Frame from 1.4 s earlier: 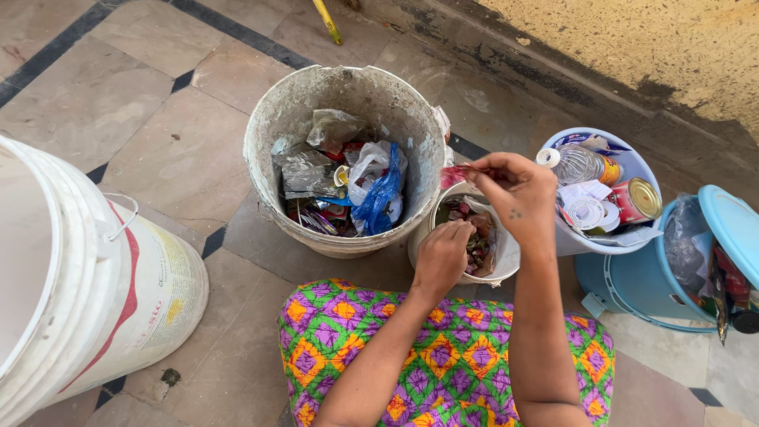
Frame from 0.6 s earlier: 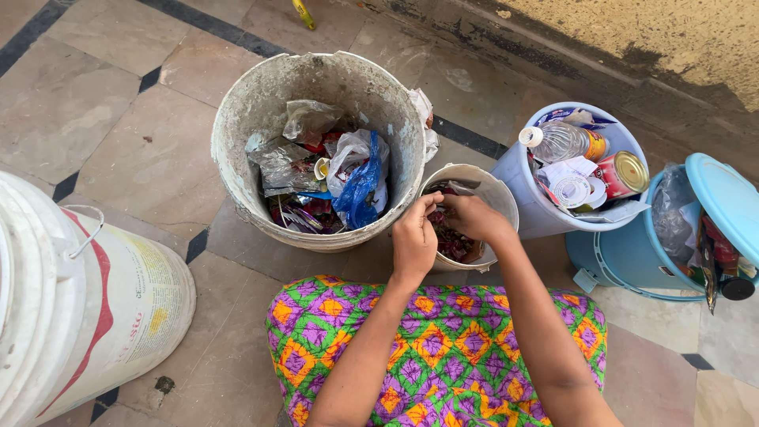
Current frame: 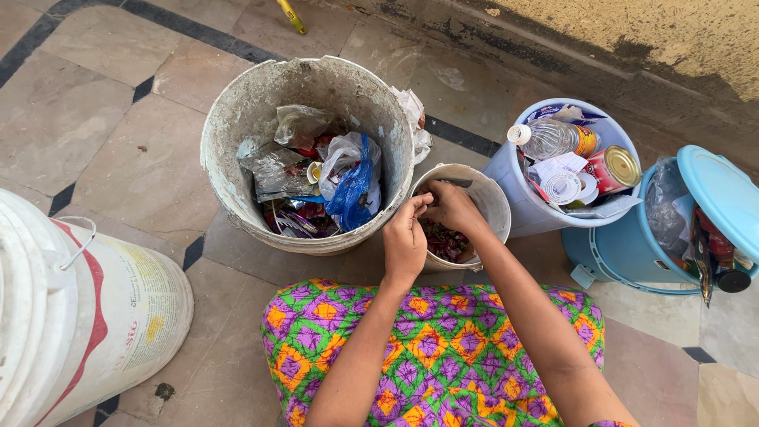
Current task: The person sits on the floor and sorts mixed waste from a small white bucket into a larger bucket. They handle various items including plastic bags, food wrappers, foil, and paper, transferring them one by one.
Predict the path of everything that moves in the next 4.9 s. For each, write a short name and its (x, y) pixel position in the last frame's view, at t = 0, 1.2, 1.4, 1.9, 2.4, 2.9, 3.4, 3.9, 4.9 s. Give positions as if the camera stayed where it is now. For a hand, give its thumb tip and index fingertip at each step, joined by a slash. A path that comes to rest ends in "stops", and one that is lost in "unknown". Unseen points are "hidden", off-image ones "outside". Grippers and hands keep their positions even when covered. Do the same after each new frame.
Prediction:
green leaf: hidden (375, 154) (353, 165) stops
small red flower with stem: hidden hidden hidden hidden hidden (454, 197) (430, 151) hidden hidden
left hand: (413, 217)/(427, 195) (419, 218)/(427, 198) (413, 219)/(423, 197) (418, 233)/(438, 211) (411, 238)/(433, 217) (411, 235)/(433, 214) (419, 234)/(433, 214) (416, 226)/(427, 207) (415, 225)/(426, 205)
right hand: (422, 214)/(423, 192) (410, 152)/(411, 126) (452, 155)/(440, 152) (422, 234)/(415, 216) (420, 234)/(421, 228) (450, 211)/(447, 201) (442, 144)/(439, 132) (448, 174)/(436, 171) (442, 219)/(441, 208)

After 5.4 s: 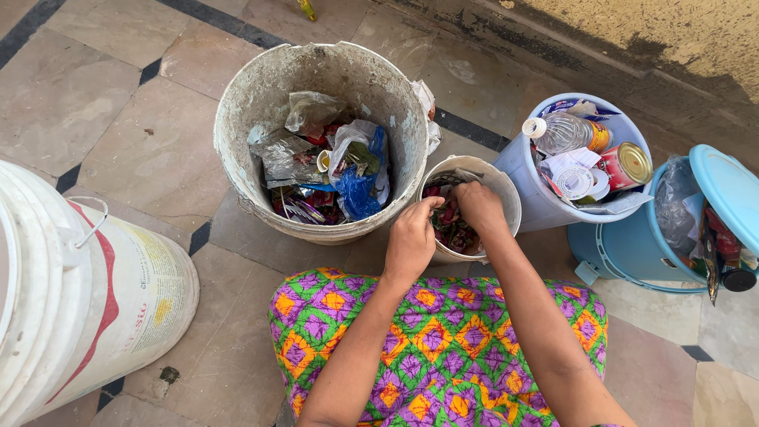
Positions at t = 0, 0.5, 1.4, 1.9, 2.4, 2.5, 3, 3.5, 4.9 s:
green and orange food wrapper: hidden (459, 205) (486, 206) (515, 167) (342, 123) (314, 185) stops
white plastic bag: hidden hidden hidden hidden hidden hidden (466, 207) (457, 202) (546, 96)
right hand: (461, 199)/(458, 199) (480, 198)/(485, 195) (543, 190)/(546, 194) (574, 171)/(593, 182) (446, 126)/(458, 124) (441, 127)/(452, 125) (467, 208)/(459, 199) (462, 198)/(461, 190) (559, 105)/(566, 111)

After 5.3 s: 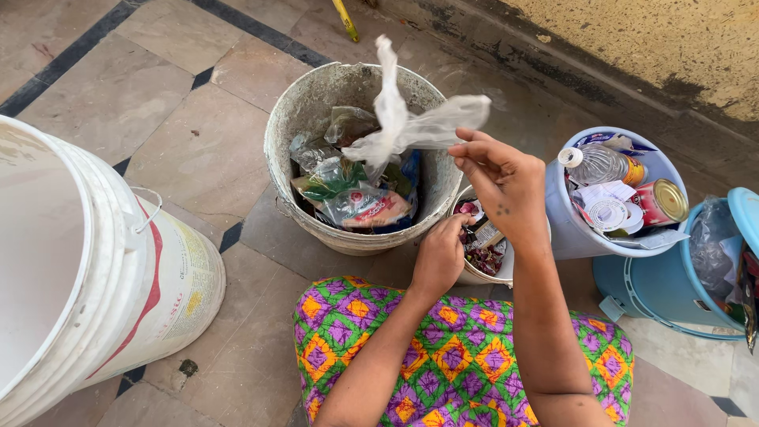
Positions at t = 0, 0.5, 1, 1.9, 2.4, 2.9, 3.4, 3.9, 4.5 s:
white plastic bag: (403, 121) (354, 119) stops
white paper scrap: hidden hidden hidden (524, 184) (394, 211) stops
gray plastic grid piece: hidden hidden hidden hidden hidden (487, 208) (478, 216) (510, 206) (547, 185)
left hand: (456, 239)/(469, 217) (455, 241)/(468, 220) (453, 237)/(467, 214) (460, 242)/(474, 226) (462, 244)/(473, 230) (473, 246)/(478, 222) (452, 231)/(459, 202) (456, 231)/(462, 202) (470, 239)/(470, 204)
right hand: (464, 160)/(457, 147) (495, 234)/(470, 228) (469, 232)/(462, 218) (540, 186)/(542, 177) (472, 175)/(468, 168) (401, 242)/(396, 228) (489, 213)/(490, 199) (548, 208)/(554, 203) (595, 184)/(608, 173)

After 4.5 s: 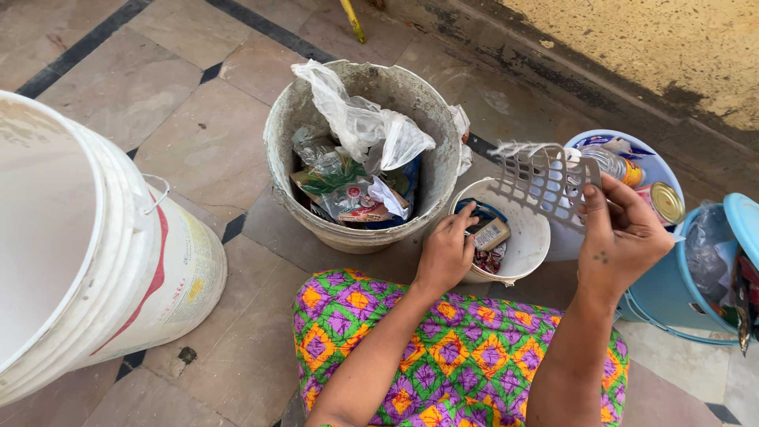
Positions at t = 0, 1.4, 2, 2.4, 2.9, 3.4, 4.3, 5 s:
gray plastic grid piece: (546, 183) (333, 191) stops
gray plastic grid piece: hidden hidden (496, 204) (523, 170) (384, 194) stops
crumpled silver foil: hidden hidden hidden hidden hidden hidden (431, 165) (347, 190)
left hand: (469, 237)/(470, 202) (454, 234)/(465, 204) (461, 236)/(467, 211) (467, 240)/(476, 226) (456, 238)/(469, 212) (450, 239)/(464, 207) (485, 244)/(488, 223) (465, 233)/(480, 216)
right hand: (593, 182)/(606, 172) (475, 225)/(474, 222) (524, 203)/(528, 199) (549, 174)/(547, 171) (501, 190)/(486, 196) (464, 237)/(464, 226) (467, 191)/(474, 174) (466, 227)/(461, 218)

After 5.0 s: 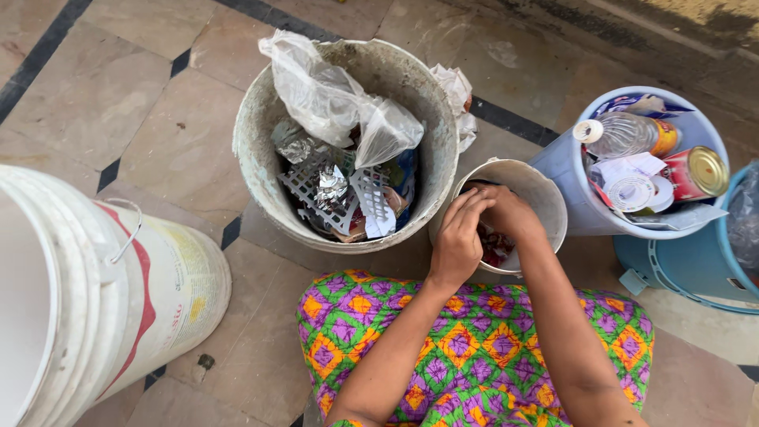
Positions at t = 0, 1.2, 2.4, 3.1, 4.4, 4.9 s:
narrow tan cardboard box: (496, 230) (496, 230) (496, 230) (496, 230) (520, 239) (424, 170)
left hand: (472, 220)/(488, 200) (473, 217)/(489, 190) (466, 216)/(480, 181) (464, 216)/(481, 182) (472, 222)/(491, 216) (476, 219)/(492, 218)
right hand: (477, 203)/(471, 193) (485, 197)/(486, 185) (504, 208)/(490, 198) (496, 202)/(497, 200) (516, 234)/(513, 206) (482, 172)/(494, 142)

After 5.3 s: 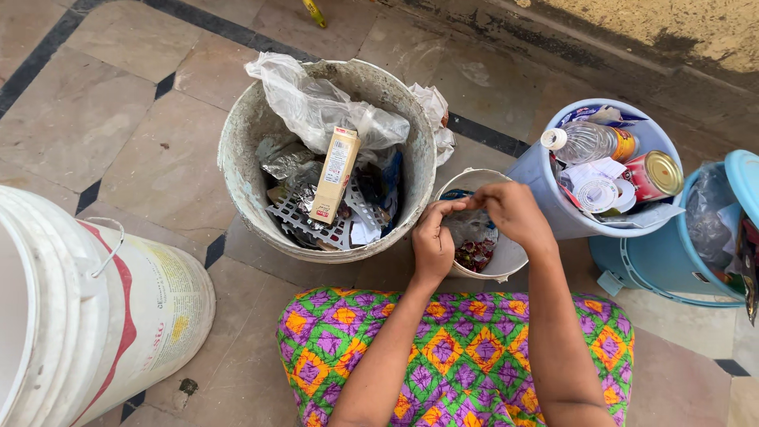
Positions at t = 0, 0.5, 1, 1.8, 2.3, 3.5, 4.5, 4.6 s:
blue chips packet: (455, 196) (455, 196) (469, 200) (553, 187) (290, 220) stops
clear crumpled plastic bag: (467, 225) (467, 225) (467, 225) (467, 225) hidden hidden (481, 220) (493, 214)
left hand: (441, 226)/(460, 204) (441, 226)/(463, 202) (444, 219)/(462, 194) (453, 225)/(470, 202) (456, 222)/(461, 198) (441, 222)/(455, 192) stops
right hand: (493, 202)/(478, 198) (471, 217)/(462, 209) (471, 205)/(466, 186) (609, 182)/(619, 178) (450, 164)/(447, 142) (473, 208)/(474, 208) (508, 201)/(507, 196) (524, 197)/(523, 189)

